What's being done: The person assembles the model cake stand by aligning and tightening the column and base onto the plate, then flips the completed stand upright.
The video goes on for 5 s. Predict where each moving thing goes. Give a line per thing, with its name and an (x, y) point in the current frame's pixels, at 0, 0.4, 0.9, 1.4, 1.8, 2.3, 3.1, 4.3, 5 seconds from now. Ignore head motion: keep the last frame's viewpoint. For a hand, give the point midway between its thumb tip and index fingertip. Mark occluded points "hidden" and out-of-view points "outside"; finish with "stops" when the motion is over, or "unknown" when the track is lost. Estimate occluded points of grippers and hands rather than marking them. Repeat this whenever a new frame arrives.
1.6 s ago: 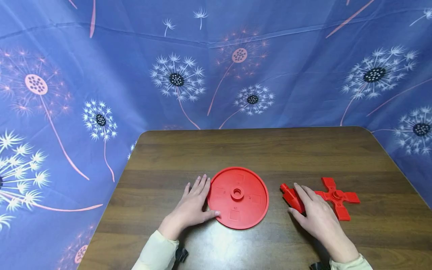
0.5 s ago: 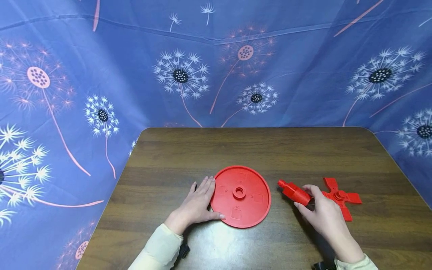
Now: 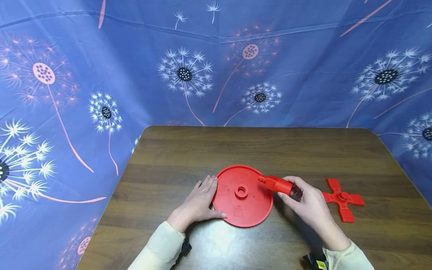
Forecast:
red cylindrical column: (279, 185) (263, 187) (253, 187) (247, 185) (243, 186) stops
right hand: (287, 190) (272, 188) (260, 185) (251, 182) (248, 182) (248, 180) (246, 183) (249, 179) (247, 186)

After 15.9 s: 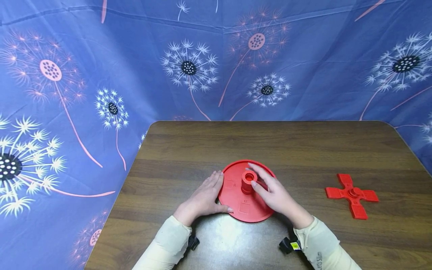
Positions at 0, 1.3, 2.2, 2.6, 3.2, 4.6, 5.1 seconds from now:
right hand: (254, 176) (253, 180) (253, 181) (252, 181) (253, 177) (252, 179) (295, 176)

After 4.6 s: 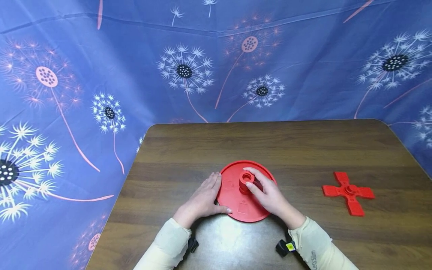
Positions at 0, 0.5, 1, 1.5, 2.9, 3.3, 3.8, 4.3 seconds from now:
red cross-shaped base: (350, 192) (350, 192) (350, 192) (349, 191) (325, 178) (303, 173) (270, 176) (255, 175)
right hand: (249, 179) (291, 175) (357, 182) (361, 205) (345, 185) (322, 176) (284, 169) (259, 168)

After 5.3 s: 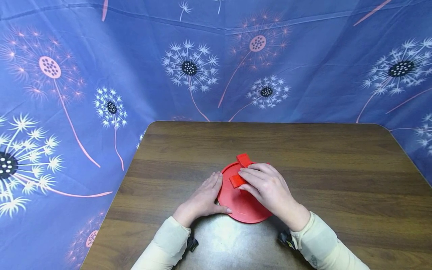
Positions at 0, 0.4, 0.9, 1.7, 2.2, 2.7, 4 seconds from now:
right hand: (242, 182) (241, 183) (243, 182) (271, 170) (271, 183) (262, 195) (276, 171)

